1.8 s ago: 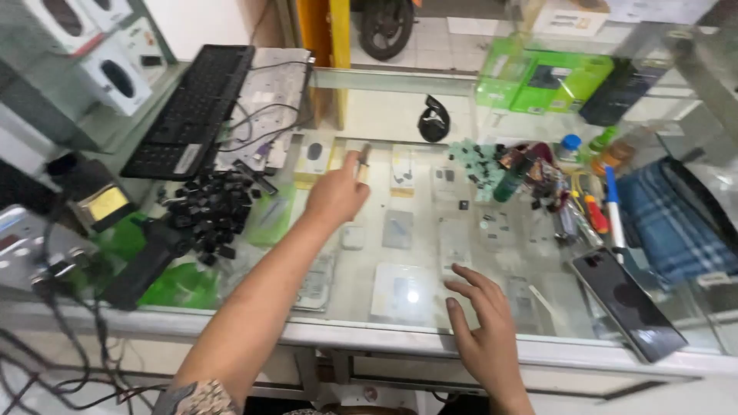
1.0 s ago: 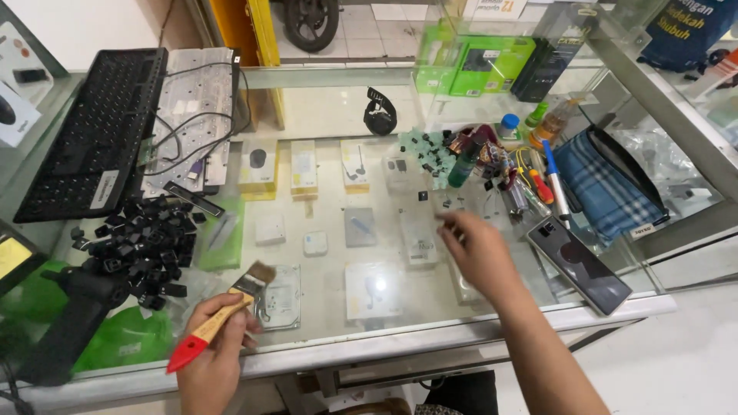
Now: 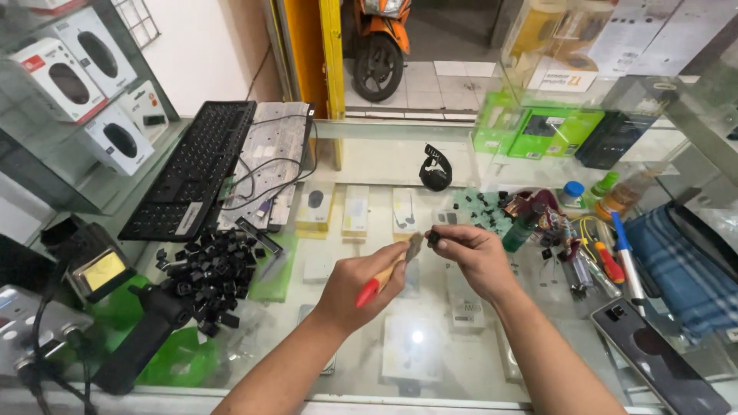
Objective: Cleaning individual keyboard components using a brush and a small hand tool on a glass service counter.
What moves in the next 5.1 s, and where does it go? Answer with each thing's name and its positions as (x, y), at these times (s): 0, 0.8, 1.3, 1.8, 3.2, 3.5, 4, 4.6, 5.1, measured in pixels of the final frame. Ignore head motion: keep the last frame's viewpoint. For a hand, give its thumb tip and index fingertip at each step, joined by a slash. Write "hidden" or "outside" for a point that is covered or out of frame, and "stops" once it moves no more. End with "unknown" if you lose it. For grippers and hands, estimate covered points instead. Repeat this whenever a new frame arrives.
wooden paintbrush with red tip: (389, 270) (371, 257) (392, 246) (385, 249) (393, 256) (388, 256) (389, 265) (391, 264) (386, 258)
left hand: (404, 266)/(414, 245) (385, 257)/(388, 236) (405, 242)/(420, 225) (400, 248)/(413, 232) (402, 255)/(416, 241) (398, 254)/(415, 239) (406, 260)/(421, 243) (408, 259)/(421, 242) (399, 251)/(412, 232)
right hand: (439, 245)/(437, 229) (431, 247)/(425, 231) (440, 240)/(446, 206) (437, 252)/(440, 209) (445, 240)/(448, 211) (442, 241)/(441, 223) (448, 244)/(440, 224) stops

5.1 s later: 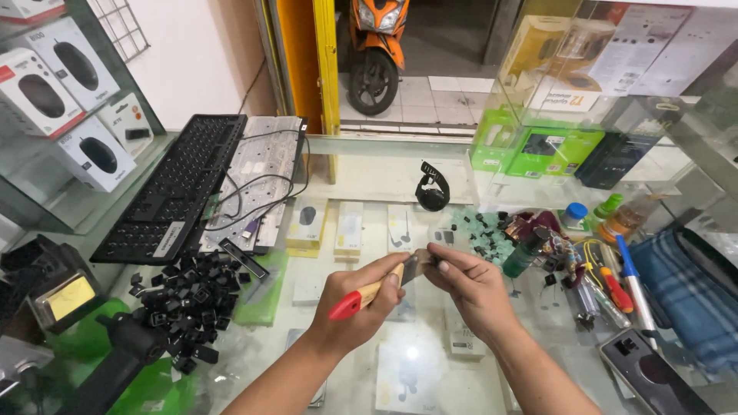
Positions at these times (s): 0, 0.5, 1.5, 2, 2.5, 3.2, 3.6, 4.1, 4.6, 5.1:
wooden paintbrush with red tip: (378, 286) (392, 292) (391, 279) (384, 274) (388, 279) (386, 279) (392, 282) (392, 267) (400, 275) (382, 267)
black keycap: (432, 259) (442, 256) (450, 255) (440, 253) (440, 262) (436, 265) (434, 269) (451, 250) (201, 306) hidden
left hand: (393, 279)/(407, 257) (405, 288)/(418, 263) (395, 278)/(413, 253) (391, 272)/(403, 254) (405, 274)/(420, 253) (398, 280)/(413, 261) (405, 284)/(419, 262) (390, 259)/(391, 227) (404, 284)/(412, 272) (371, 269)/(387, 250)
right hand: (442, 266)/(432, 248) (449, 263)/(439, 245) (454, 250)/(445, 254) (448, 251)/(442, 242) (443, 268)/(455, 226) (438, 275)/(472, 214) (438, 281)/(464, 218) (454, 261)/(476, 213) (208, 309)/(194, 303) (188, 324)/(170, 312)

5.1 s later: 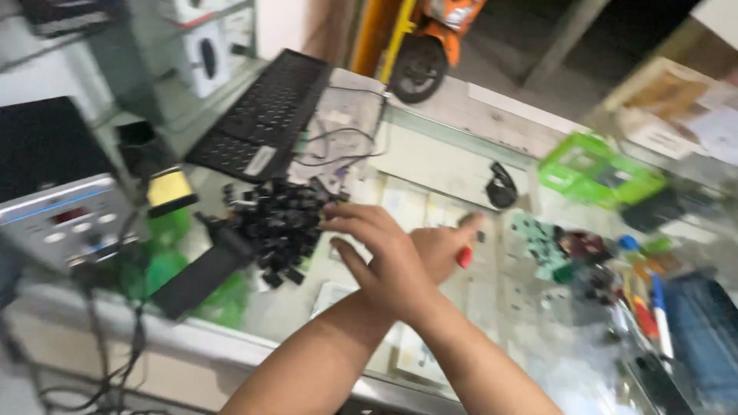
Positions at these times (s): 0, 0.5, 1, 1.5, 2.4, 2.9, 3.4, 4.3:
wooden paintbrush with red tip: (470, 242) (455, 230) (455, 227) (451, 225) (449, 229) (498, 271) (504, 271) (497, 260)
dark green spray bottle: (567, 272) (567, 272) (568, 240) (497, 207) (509, 211) stops
black keycap: hidden hidden hidden hidden (584, 247) (512, 246) (516, 247) (510, 250)
left hand: (460, 241)/(479, 229) (460, 235)/(462, 212) (464, 231)/(462, 213) (460, 227)/(457, 209) (463, 230)/(460, 220) (509, 270)/(522, 249) (514, 274)/(524, 253) (512, 260)/(518, 245)
right hand: (332, 240)/(321, 225) (556, 307)/(556, 297) (567, 249)/(588, 243) (494, 222)/(513, 203) (590, 253)/(599, 250) (519, 240)/(510, 235) (523, 246)/(514, 241) (514, 253)/(514, 240)

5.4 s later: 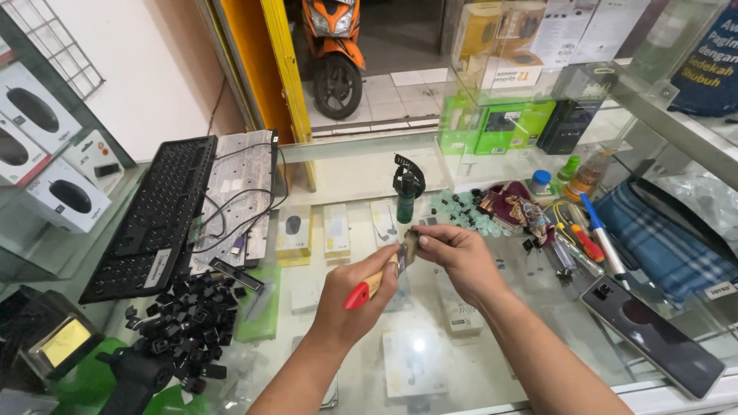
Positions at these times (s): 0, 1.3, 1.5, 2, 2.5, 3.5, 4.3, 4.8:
wooden paintbrush with red tip: (379, 274) (368, 273) (366, 273) (368, 276) (364, 265) (362, 264) (362, 272) (370, 271)
left hand: (393, 268)/(402, 248) (382, 263)/(392, 242) (379, 263)/(393, 247) (386, 265)/(396, 242) (372, 258)/(379, 240) (374, 257)/(388, 241) (374, 259)/(377, 236) (381, 264)/(392, 238)
right hand: (418, 239)/(414, 228) (419, 237)/(405, 222) (420, 243)/(407, 225) (413, 249)/(397, 234) (417, 245)/(401, 233) (416, 247)/(401, 236) (423, 244)/(405, 234) (422, 248)/(407, 241)

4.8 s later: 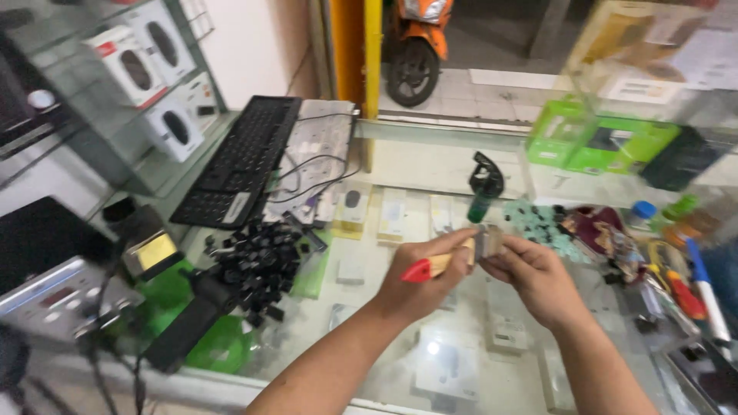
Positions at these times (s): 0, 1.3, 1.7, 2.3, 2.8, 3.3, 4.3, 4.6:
wooden paintbrush with red tip: (447, 259) (429, 236) (428, 231) (420, 235) (436, 257) (443, 263) (449, 266) (444, 261)
black keycap: (496, 248) (244, 242) hidden hidden hidden hidden hidden hidden
black keycap: (612, 277) hidden hidden (617, 277) (508, 246) (487, 250) (506, 261) (494, 259)
left hand: (464, 254)/(475, 232) (433, 239)/(438, 226) (430, 238)/(434, 223) (427, 234)/(429, 218) (450, 251)/(464, 236) (457, 258)/(465, 242) (464, 261)/(483, 250) (455, 255)/(470, 244)
right hand: (497, 251)/(480, 240) (254, 250)/(239, 233) (369, 310)/(352, 295) (608, 283)/(613, 266) (509, 254)/(504, 236) (488, 260)/(483, 239) (501, 260)/(498, 245) (494, 265)/(491, 244)

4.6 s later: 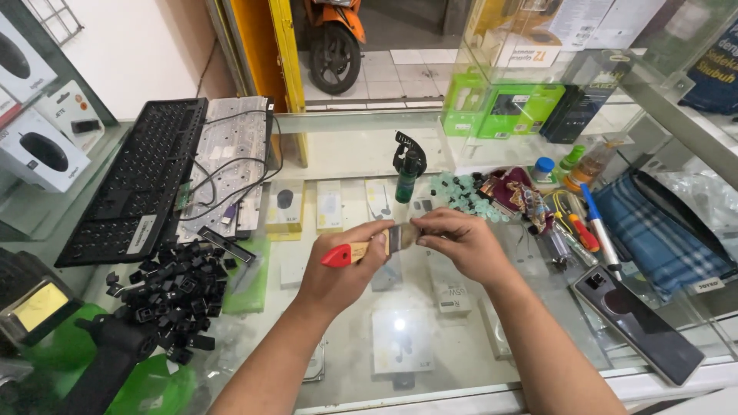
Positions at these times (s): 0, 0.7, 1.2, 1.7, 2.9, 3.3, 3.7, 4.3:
wooden paintbrush with red tip: (369, 246) (379, 260) (367, 248) (382, 259) (387, 274) (389, 271) (381, 260) (389, 270)
left hand: (378, 237)/(392, 224) (396, 255)/(405, 233) (379, 239)/(385, 216) (396, 252)/(408, 233) (407, 258)/(412, 237) (407, 263)/(413, 246) (392, 250)/(399, 220) (400, 262)/(411, 246)
right hand: (421, 239)/(414, 219) (427, 233)/(422, 211) (426, 226)/(422, 206) (426, 234)/(437, 178) (426, 232)/(425, 212) (420, 237)/(424, 218) (429, 227)/(424, 214) (427, 232)/(433, 205)

